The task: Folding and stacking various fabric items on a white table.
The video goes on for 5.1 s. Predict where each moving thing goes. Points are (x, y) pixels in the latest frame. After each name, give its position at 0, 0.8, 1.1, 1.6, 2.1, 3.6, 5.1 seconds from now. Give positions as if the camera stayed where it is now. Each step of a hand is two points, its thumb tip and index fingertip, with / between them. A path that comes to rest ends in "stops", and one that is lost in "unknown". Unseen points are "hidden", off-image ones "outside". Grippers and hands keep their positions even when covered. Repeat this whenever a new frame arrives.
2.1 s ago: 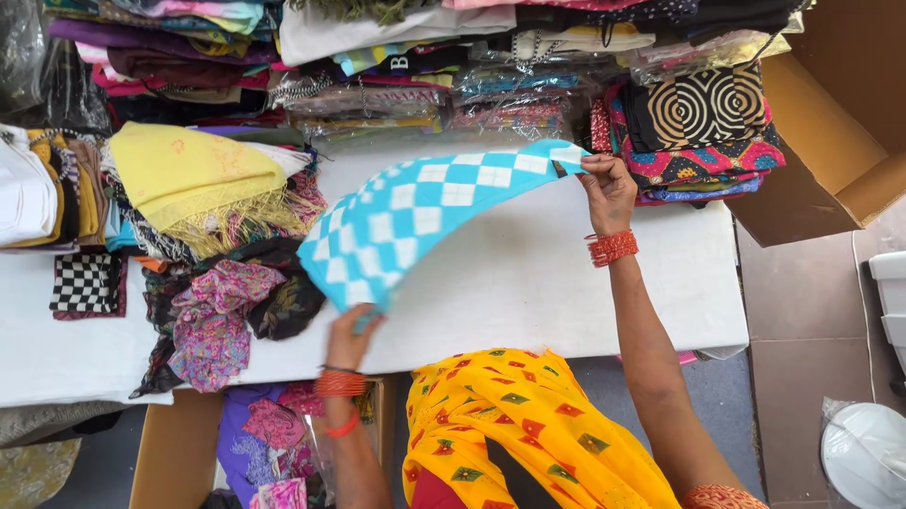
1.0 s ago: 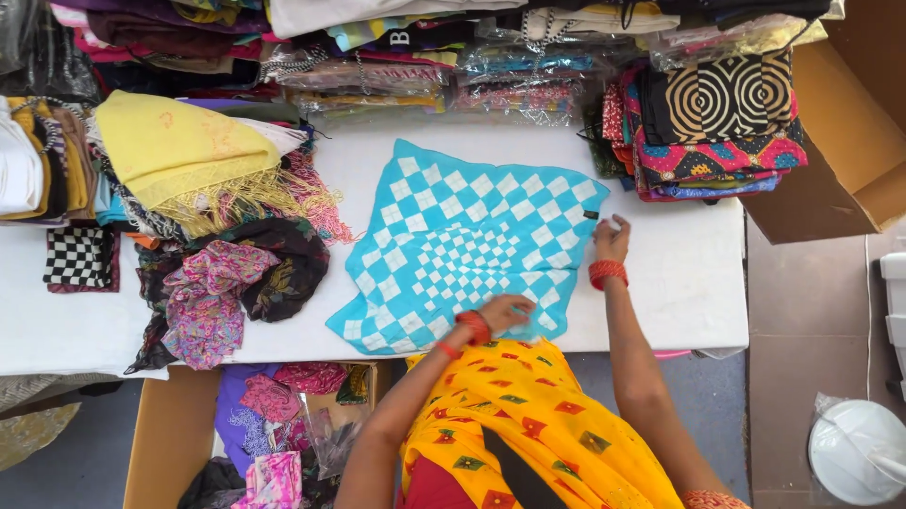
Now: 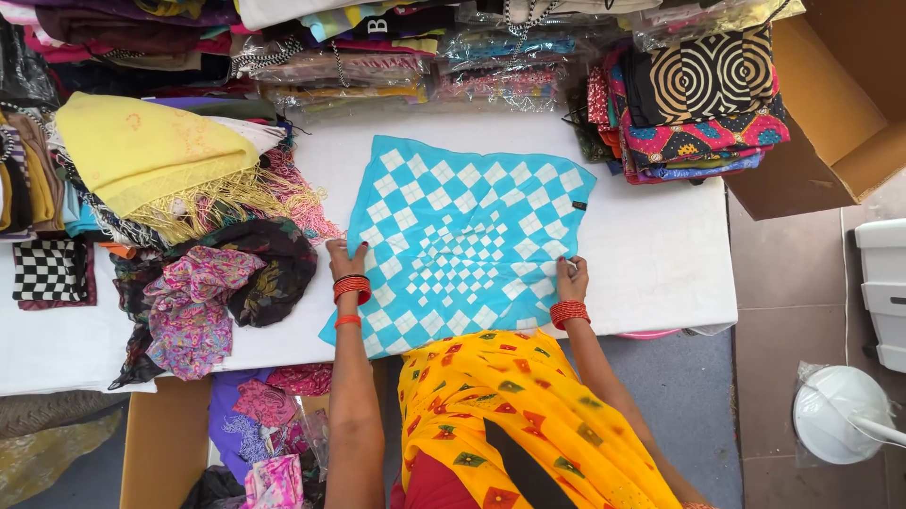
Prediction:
turquoise and white checkered scarf: (460, 252) (457, 248) (416, 233) (407, 244) (427, 245) (487, 230) (444, 197)
left hand: (364, 243)/(343, 242) (326, 231)/(328, 222) (408, 229)/(405, 221) (415, 222)/(411, 210) (403, 235)/(403, 219) (387, 250)/(383, 220) (275, 172)/(268, 161)
right hand: (560, 257)/(566, 258) (576, 248)/(583, 237) (469, 250)/(464, 230) (460, 274)/(446, 260) (538, 198)/(501, 208) (621, 192)/(623, 189) (608, 190)/(620, 171)

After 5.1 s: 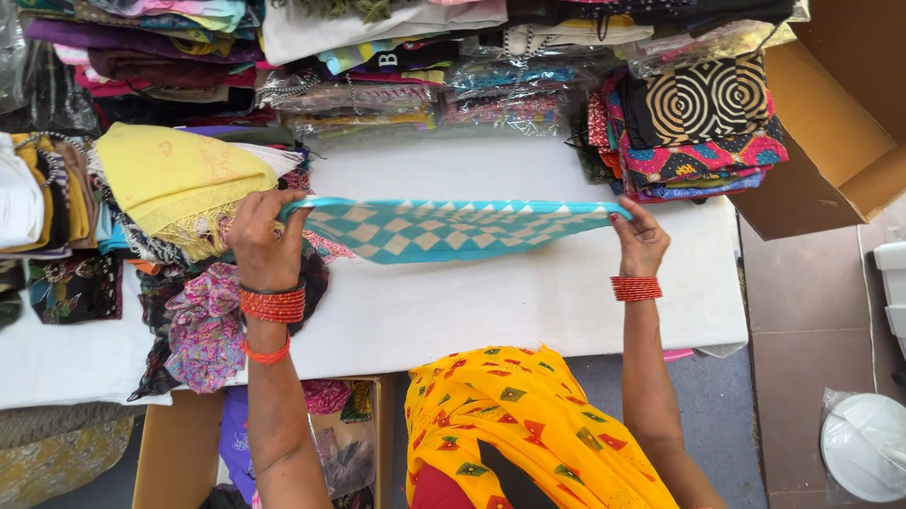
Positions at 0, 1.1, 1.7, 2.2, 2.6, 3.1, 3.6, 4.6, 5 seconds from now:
turquoise and white checkered scarf: (456, 226) (489, 203) (473, 216) (472, 211) (443, 202) (400, 213) (462, 265) (470, 265) (457, 247)
left hand: (303, 205)/(298, 195) (326, 192)/(326, 174) (314, 204)/(308, 187) (308, 205)/(298, 194) (292, 205)/(286, 199) (295, 307)/(296, 301) (382, 356)/(384, 354) (416, 315)/(423, 314) (480, 269)/(481, 261)
right hand: (612, 217)/(622, 199) (662, 197)/(677, 184) (644, 208)/(660, 192) (656, 202)/(660, 197) (602, 180)/(602, 172) (568, 174)/(569, 170) (590, 254)/(587, 248) (563, 237)/(573, 229) (485, 262)/(480, 254)

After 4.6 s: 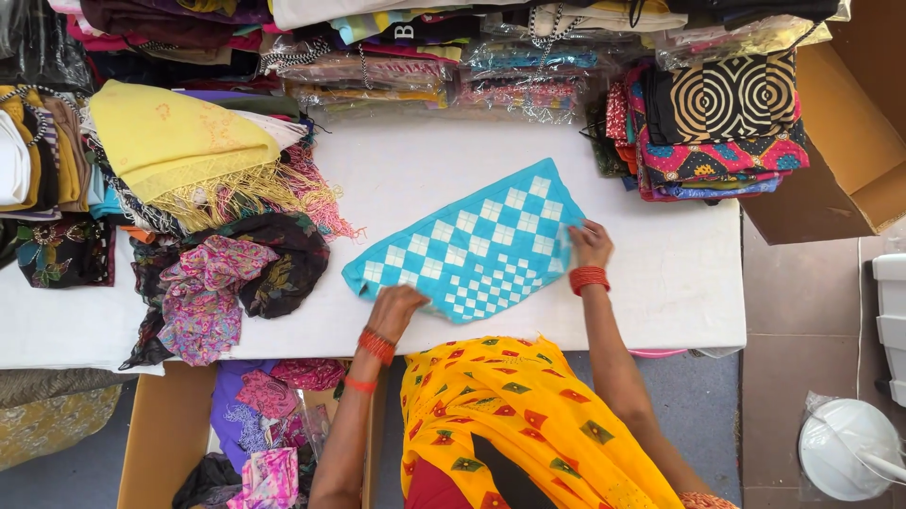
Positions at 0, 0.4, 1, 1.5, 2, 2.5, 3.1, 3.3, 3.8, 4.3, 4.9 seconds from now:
turquoise and white checkered scarf: (474, 252) (463, 234) (469, 246) (468, 242) (495, 239) (471, 227) (382, 197) (368, 192) (464, 241) (494, 255) (501, 258)
left hand: (418, 301)/(424, 300) (487, 259)/(488, 251) (480, 258)/(488, 229) (483, 254)/(483, 248) (489, 237)/(493, 230) (428, 195)/(431, 191) (302, 211)/(296, 208) (354, 262)/(348, 257) (498, 308)/(499, 304) (545, 322)/(545, 317) (527, 299)/(528, 290)
right hand: (571, 228)/(582, 220) (490, 250)/(486, 242) (491, 260)/(494, 233) (492, 264)/(496, 228) (520, 280)/(526, 246) (554, 227)/(554, 215) (460, 127)/(458, 121) (455, 138)/(451, 132) (540, 203)/(533, 198) (571, 217)/(560, 212) (568, 231)/(571, 209)

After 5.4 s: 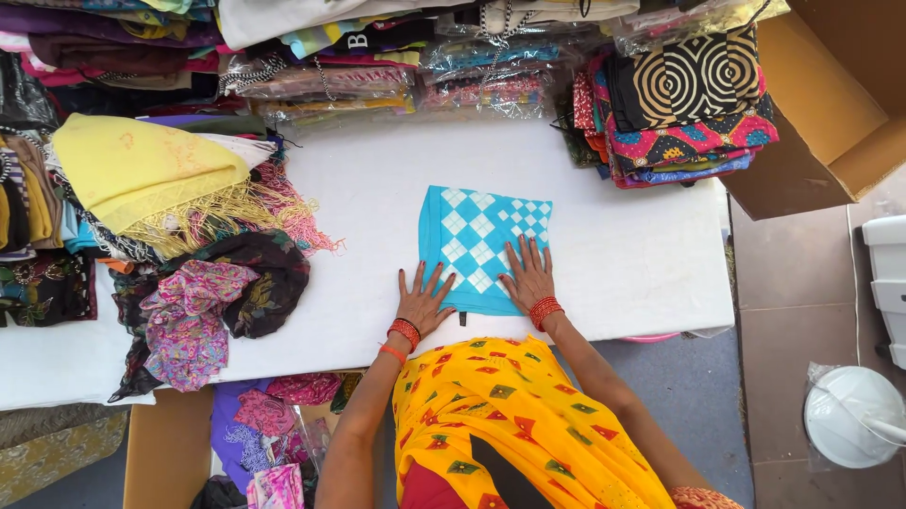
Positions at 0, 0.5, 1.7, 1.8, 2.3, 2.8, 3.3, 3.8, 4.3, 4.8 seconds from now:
turquoise and white checkered scarf: (483, 250) (483, 250) (484, 252) (485, 252) (478, 273) (484, 282) stops
left hand: (456, 307)/(454, 275) (517, 326)/(532, 301) (525, 330)/(535, 302) (525, 332)/(536, 304) (524, 330)/(540, 308) (470, 313)/(482, 297) (428, 300)/(439, 296) (452, 296)/(455, 277) (461, 295)/(457, 260) (444, 273)/(424, 246)
right hand: (498, 274)/(507, 240) (514, 246)/(520, 215) (535, 223)/(540, 207) (537, 221)/(541, 210) (538, 293)/(530, 287) (549, 312)/(540, 307) (546, 307)/(538, 304) (545, 296)/(538, 280) (514, 286)/(533, 255) (536, 268)/(547, 270)

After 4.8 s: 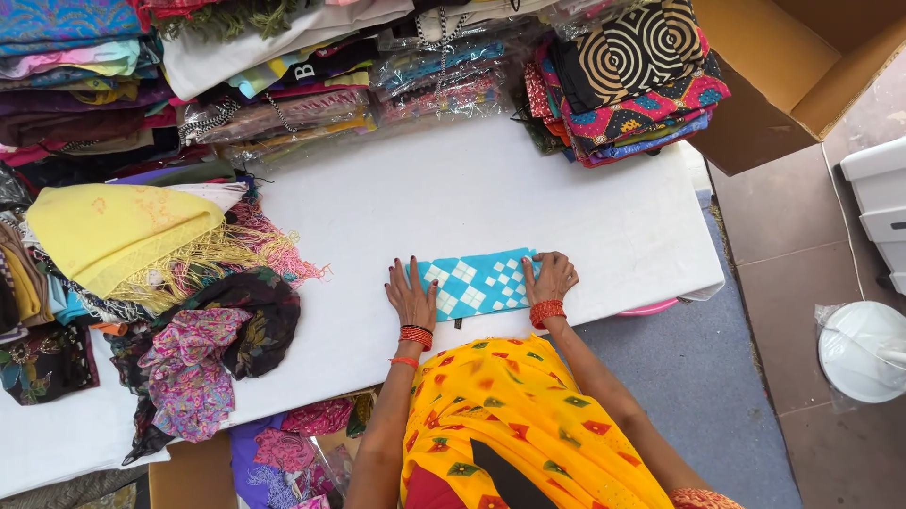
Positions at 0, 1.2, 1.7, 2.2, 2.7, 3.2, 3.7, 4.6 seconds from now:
turquoise and white checkered scarf: (473, 284) (473, 284) (479, 287) (484, 291) (494, 283) (652, 124) (637, 70) (640, 67)
left hand: (435, 280)/(411, 257) (473, 284)/(463, 251) (433, 283)/(417, 260) (424, 289)/(429, 282) (434, 281)/(432, 267) (566, 135)/(568, 122) (562, 93)/(540, 76) (449, 192)/(426, 165)
right hand: (523, 260)/(534, 260) (492, 278)/(504, 244) (524, 271)/(533, 243) (527, 278)/(529, 267) (539, 275)/(538, 262) (713, 113)/(723, 100) (688, 38)/(704, 19) (659, 116)/(690, 89)

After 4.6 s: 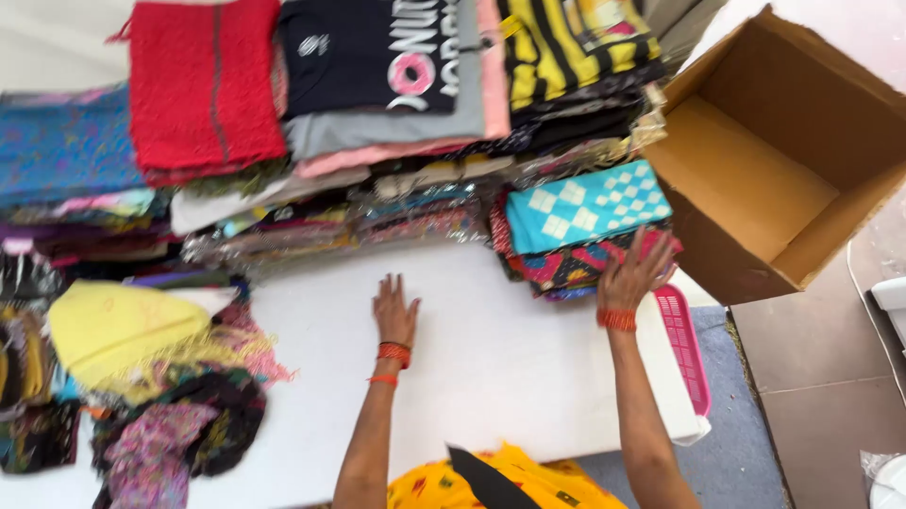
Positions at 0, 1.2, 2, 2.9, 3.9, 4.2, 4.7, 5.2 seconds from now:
pink paisley scarf: (153, 455) (188, 453) (323, 431) (406, 343) (443, 356) (443, 354) (434, 354) (423, 352)
left hand: (418, 298)/(398, 273) (220, 405)/(186, 437) (480, 453)/(498, 435) (279, 351)/(264, 342) (288, 421)/(263, 420) (316, 391)/(268, 385) (272, 363)/(277, 358) (200, 358)/(214, 336)
right hand: (613, 249)/(644, 225) (497, 394)/(501, 368) (514, 363)/(494, 355) (592, 292)/(593, 283) (644, 381)/(670, 378) (577, 381)/(626, 372) (580, 348)/(597, 335) (530, 397)/(530, 387)

